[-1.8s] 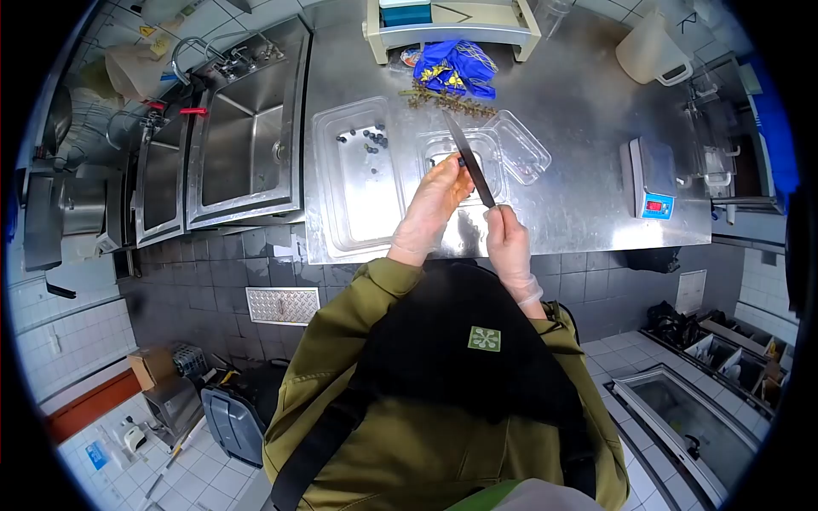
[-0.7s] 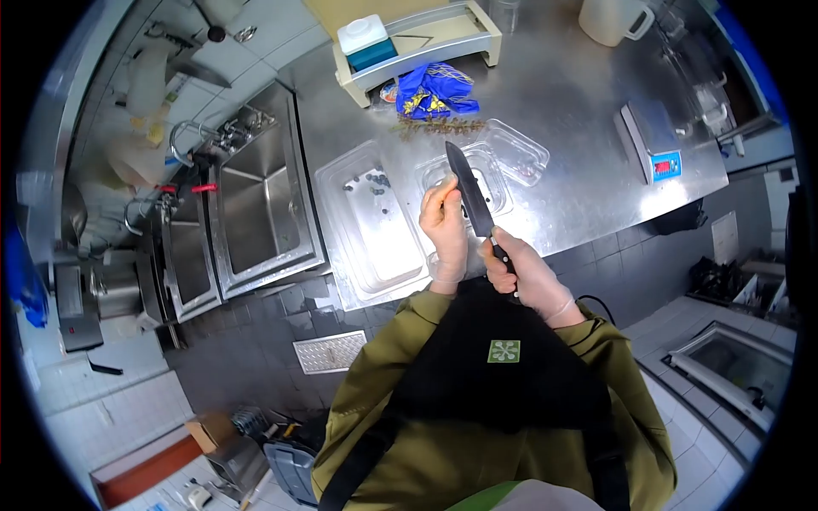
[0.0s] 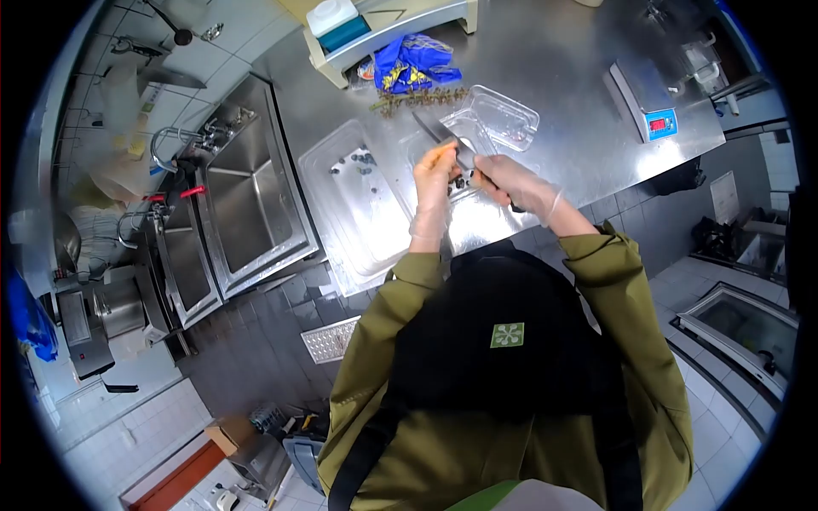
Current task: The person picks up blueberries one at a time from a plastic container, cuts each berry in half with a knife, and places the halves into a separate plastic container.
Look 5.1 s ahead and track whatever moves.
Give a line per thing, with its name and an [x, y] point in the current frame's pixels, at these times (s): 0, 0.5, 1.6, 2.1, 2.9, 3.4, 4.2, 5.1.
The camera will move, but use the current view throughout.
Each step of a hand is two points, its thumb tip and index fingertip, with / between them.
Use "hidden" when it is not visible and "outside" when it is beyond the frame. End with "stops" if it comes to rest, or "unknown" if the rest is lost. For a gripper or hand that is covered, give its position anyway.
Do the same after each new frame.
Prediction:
kitchen knife with black handle: [460, 153] [456, 139] [525, 125] [523, 127] [521, 131] [520, 129] [522, 122] [516, 118]
left hand: [450, 151]/[456, 146] [450, 149]/[447, 144] [424, 170]/[424, 161] [427, 173]/[425, 159] [441, 189]/[439, 180] [466, 173]/[454, 171] [502, 179]/[485, 174] [449, 195]/[443, 179]
right hand: [478, 159]/[478, 183] [481, 154]/[481, 172] [539, 148]/[532, 162] [537, 146]/[528, 164] [534, 150]/[525, 166] [532, 151]/[523, 168] [538, 147]/[524, 165] [531, 139]/[519, 157]

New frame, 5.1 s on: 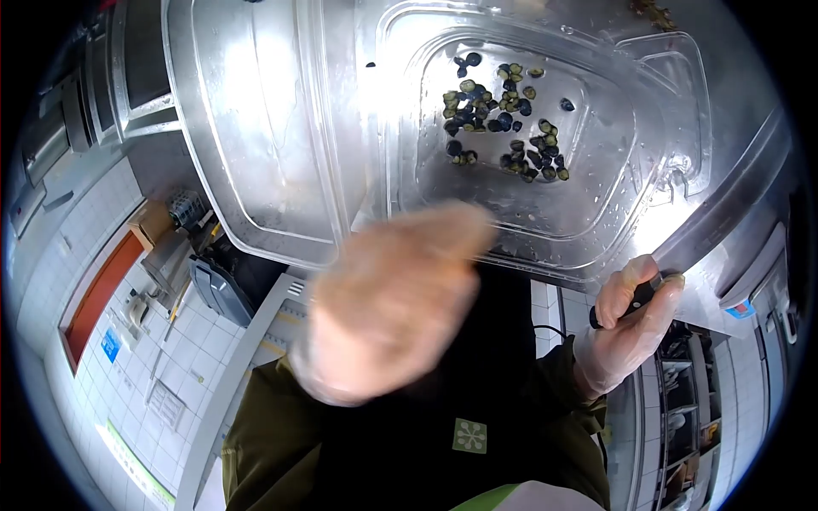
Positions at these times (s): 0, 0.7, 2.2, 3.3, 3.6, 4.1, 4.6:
kitchen knife with black handle: [711, 221] [702, 241] [466, 184] [443, 208] [425, 198] [418, 202] [429, 194]
blueberry: hidden hidden [462, 228] [468, 253] [476, 276] [469, 281] [479, 276]
left hand: [443, 283]/[459, 245] [316, 43]/[321, 33] [413, 229]/[460, 205] [440, 284]/[495, 241] [439, 281]/[495, 242] [366, 213]/[423, 187] [440, 270]/[467, 221]
right hand: [681, 287]/[638, 268] [673, 305]/[626, 289] [509, 321]/[530, 270] [500, 316]/[514, 277] [480, 312]/[496, 263] [482, 316]/[497, 275] [490, 314]/[508, 268]

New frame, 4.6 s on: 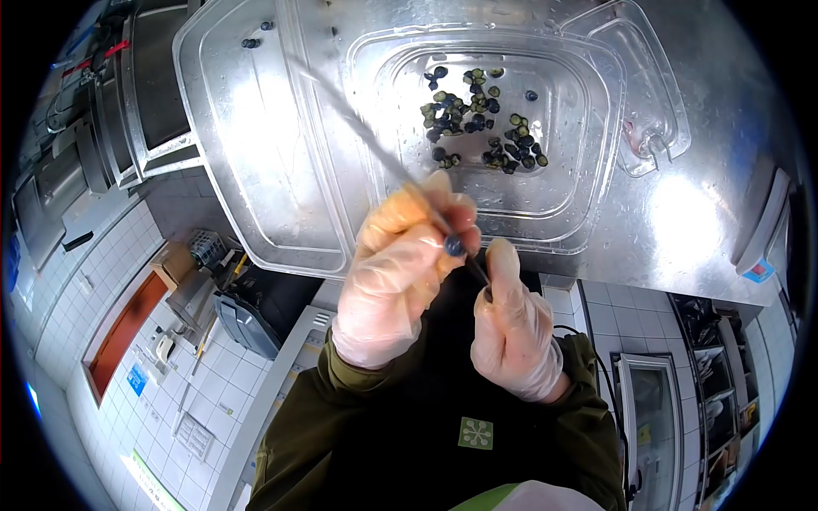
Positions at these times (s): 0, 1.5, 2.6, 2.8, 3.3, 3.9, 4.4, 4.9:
kitchen knife with black handle: [412, 189] [487, 168] [629, 170] [637, 173] [615, 155] [547, 156] [670, 181] [658, 189]
blueberry: [454, 245] [483, 217] hidden hidden hidden hidden hidden hidden
blueberry: hidden hidden hidden hidden hidden [508, 175] [496, 120] hidden
blueberry: [530, 95] [530, 95] [530, 95] [530, 95] [530, 95] [530, 95] [530, 95] [534, 121]
left hand: [416, 240]/[439, 202] [433, 187]/[483, 145] [457, 122]/[447, 86] [455, 116]/[441, 87] [474, 119]/[465, 118] [516, 203]/[471, 195] [497, 125]/[497, 98] [521, 104]/[523, 99]
right hand: [485, 295]/[487, 242] [523, 282]/[524, 208] [597, 291]/[620, 230] [604, 292]/[627, 231] [601, 283]/[620, 217] [569, 283]/[584, 202] [630, 272]/[635, 215] [621, 290]/[632, 222]

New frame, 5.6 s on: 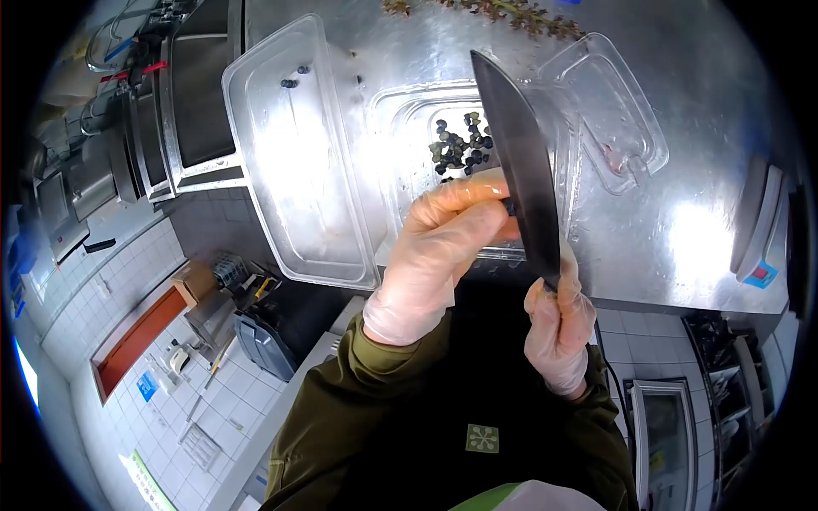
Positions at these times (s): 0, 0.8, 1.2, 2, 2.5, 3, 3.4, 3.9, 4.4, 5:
kitchen knife with black handle: [532, 194] [492, 173] [479, 189] [446, 201] [497, 190] [512, 164] [507, 162] [518, 177] [494, 210] [551, 173]
blueberry: [507, 206] [481, 200] [430, 218] hidden hidden hidden hidden hidden hidden hidden
left hand: [489, 207]/[512, 177] [473, 204]/[499, 193] [407, 222]/[440, 174] [428, 205]/[472, 190] [414, 169]/[461, 152] [472, 194]/[482, 167] [467, 190]/[494, 166] [466, 178]/[496, 170] [470, 207]/[501, 182] [491, 182]/[486, 152]
right hand: [544, 292]/[551, 240] [523, 291]/[525, 223] [530, 320]/[531, 242] [501, 307]/[510, 239] [526, 279]/[522, 210] [532, 258]/[536, 200] [530, 257]/[537, 202] [541, 270]/[550, 215] [530, 287]/[540, 235] [561, 255]/[560, 196]

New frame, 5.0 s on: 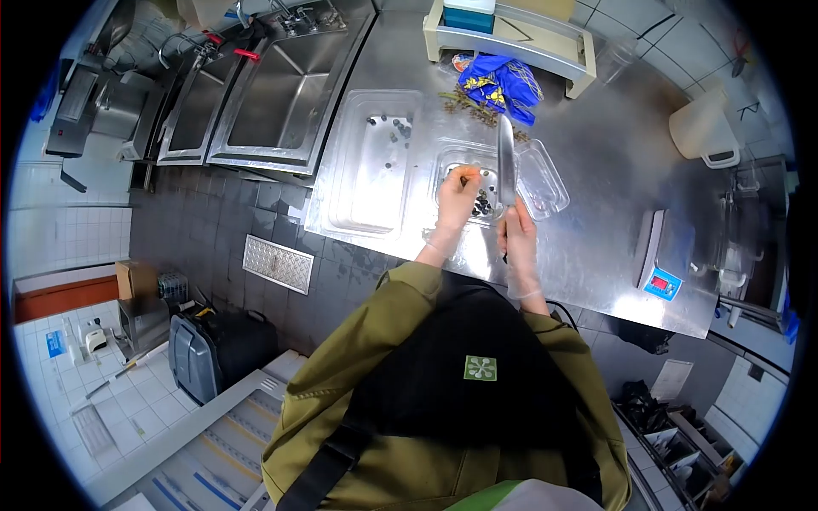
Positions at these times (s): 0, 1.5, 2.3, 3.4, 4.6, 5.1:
kitchen knife with black handle: [506, 176] [486, 180] [488, 176] [482, 172] [488, 169] [484, 176]
left hand: [481, 181]/[480, 171] [464, 176]/[471, 166] [467, 164]/[480, 159] [464, 161]/[477, 158] [475, 177]/[491, 178] [470, 170]/[485, 168]
right hand: [510, 208]/[509, 192] [497, 226]/[501, 203] [498, 226]/[505, 197] [492, 222]/[496, 195] [495, 215]/[497, 192] [493, 208]/[487, 191]

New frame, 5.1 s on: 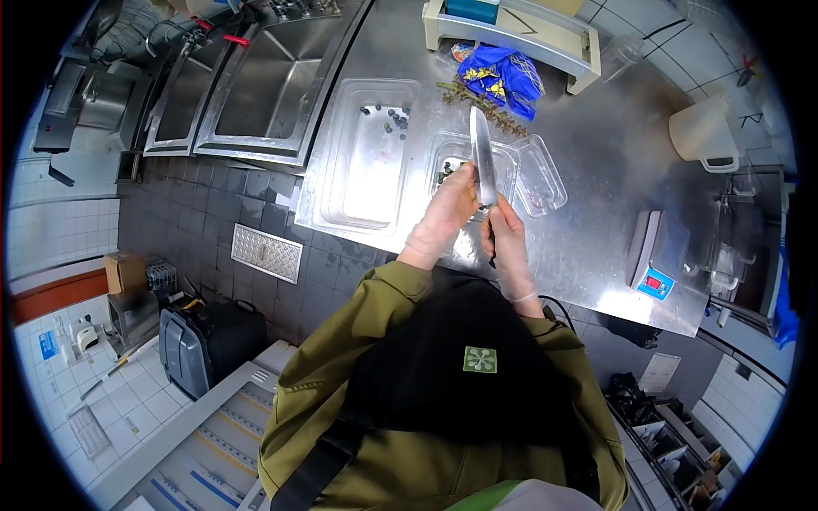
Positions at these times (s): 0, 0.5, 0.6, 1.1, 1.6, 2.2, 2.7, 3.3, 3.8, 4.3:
kitchen knife with black handle: [484, 174] [526, 175] [533, 176] [539, 179] [527, 175] [499, 177] [502, 179] [496, 179] [495, 178] [501, 173]
blueberry: hidden hidden hidden hidden hidden [480, 171] [489, 177] [489, 177] [494, 187] hidden
left hand: [470, 168]/[485, 165] [481, 179]/[473, 167] [449, 149]/[445, 139] [389, 132]/[392, 126] [457, 156]/[465, 148] [469, 168]/[483, 161] [480, 175]/[495, 171] [483, 175]/[497, 175] [476, 169]/[489, 167] [493, 181]/[502, 172]
right hand: [493, 208]/[487, 189] [526, 206]/[529, 190] [532, 209]/[537, 195] [538, 214]/[536, 196] [528, 209]/[526, 193] [506, 226]/[508, 199] [508, 229]/[512, 205] [508, 230]/[512, 205] [503, 229]/[507, 203] [506, 224]/[510, 199]

